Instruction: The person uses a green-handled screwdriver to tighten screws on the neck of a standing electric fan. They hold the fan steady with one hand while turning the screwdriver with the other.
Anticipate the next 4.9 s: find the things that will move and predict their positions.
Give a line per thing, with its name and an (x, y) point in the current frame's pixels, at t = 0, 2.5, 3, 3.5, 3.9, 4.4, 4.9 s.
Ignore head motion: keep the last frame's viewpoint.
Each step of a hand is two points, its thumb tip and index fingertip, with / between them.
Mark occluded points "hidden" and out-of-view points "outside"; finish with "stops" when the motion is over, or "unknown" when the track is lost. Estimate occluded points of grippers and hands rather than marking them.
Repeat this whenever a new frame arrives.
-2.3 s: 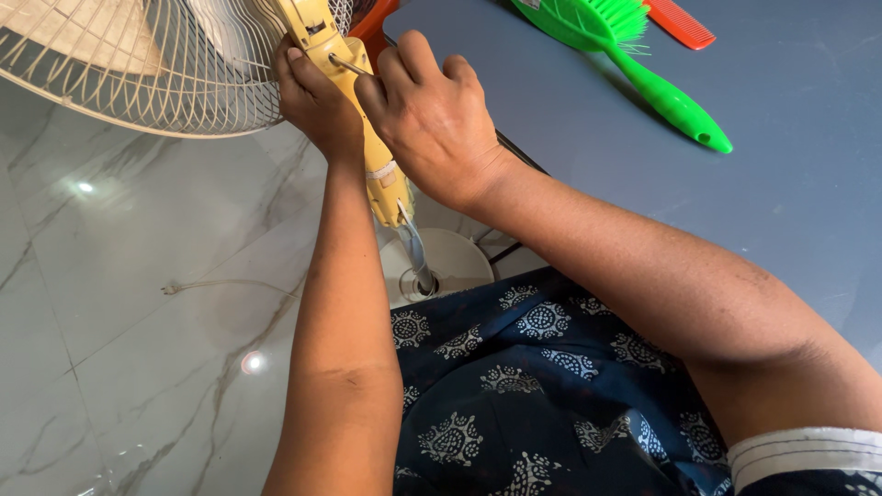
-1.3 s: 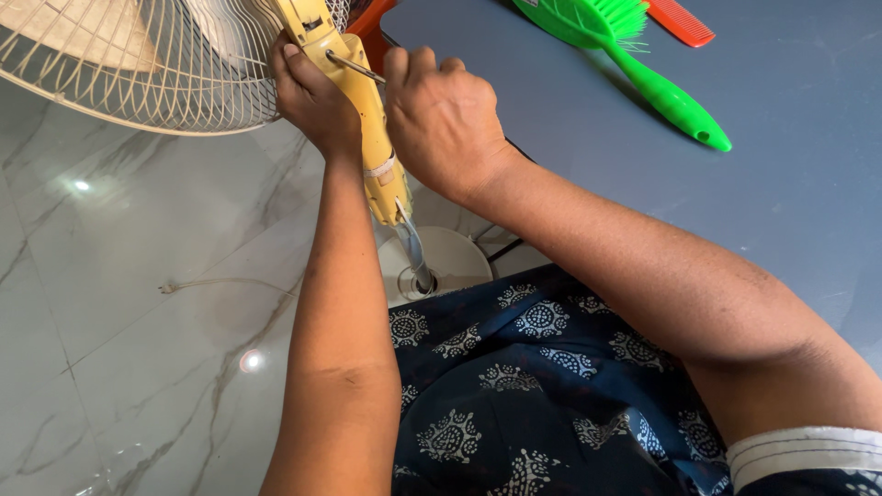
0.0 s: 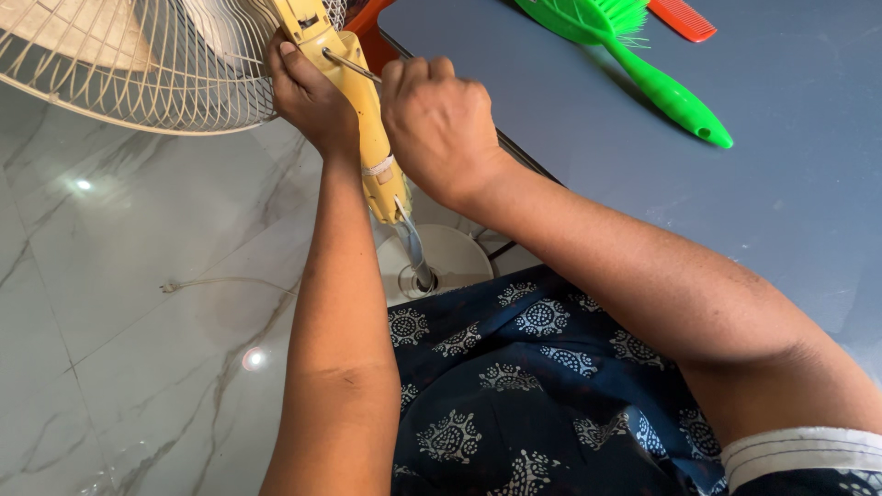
green-handled screwdriver: (378, 80) (389, 62) (371, 75) (373, 72) (375, 69) (373, 80) (381, 82)
left hand: (285, 49)/(293, 21) (289, 58)/(309, 68) (290, 57)/(309, 72) (291, 57)/(302, 59) (285, 53)/(297, 45) (283, 54)/(292, 37) (285, 53)/(298, 43)
right hand: (409, 111)/(411, 91) (404, 73)/(417, 54) (414, 75)/(379, 63) unknown

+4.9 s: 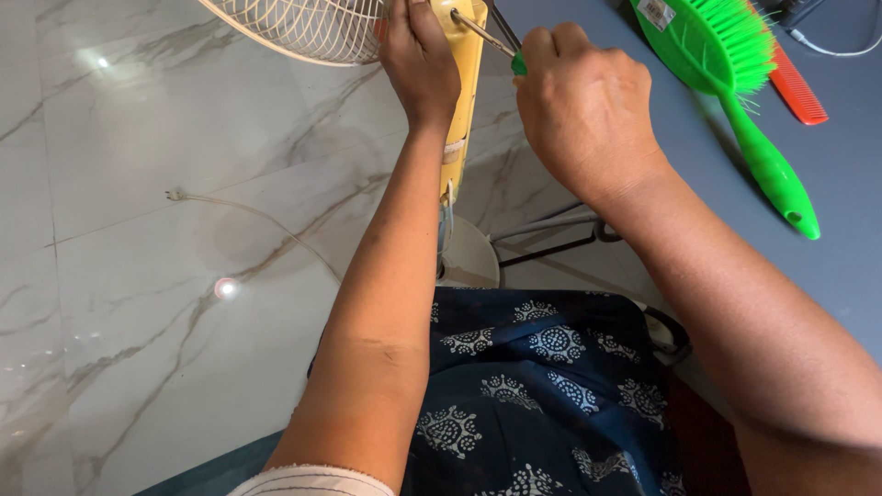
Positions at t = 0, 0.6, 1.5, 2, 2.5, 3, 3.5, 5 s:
green-handled screwdriver: (518, 62) (502, 47) (528, 63) (523, 71) (522, 73) (503, 51) (531, 71) (534, 50)
left hand: outside outside outside outside outside/(427, 7) (413, 0)/(429, 12) (416, 2)/(426, 17) (418, 0)/outside
right hand: (527, 82)/(544, 66) (533, 88)/(535, 65) (531, 82)/(556, 71) (527, 91)/(546, 57) (517, 84)/(547, 85) (534, 97)/(531, 75) (530, 87)/(548, 47) (554, 73)/(543, 22)

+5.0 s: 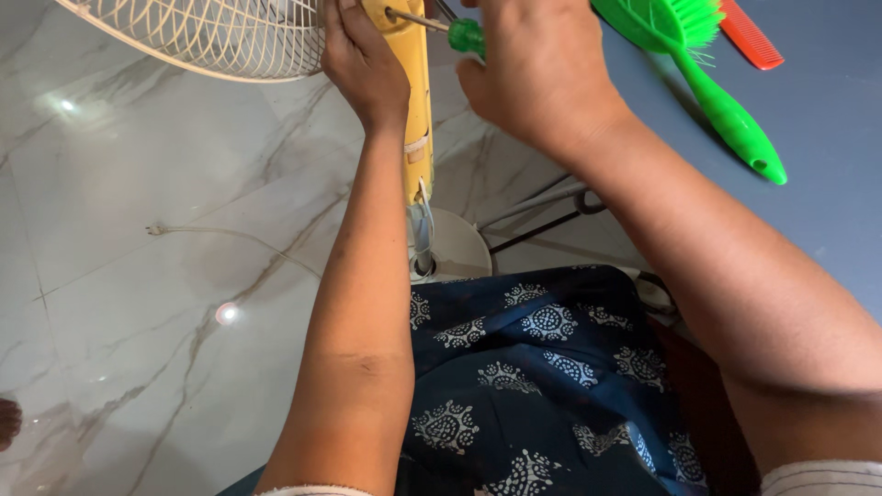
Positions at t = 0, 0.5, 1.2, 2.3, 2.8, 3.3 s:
green-handled screwdriver: (463, 34) (468, 65) (442, 53) (447, 59) (447, 54) (448, 67)
right hand: (488, 55)/(465, 5) (477, 76)/(496, 67) (478, 96)/(465, 64) (475, 100)/(469, 85) (475, 97)/(474, 69) (461, 85)/(461, 55)

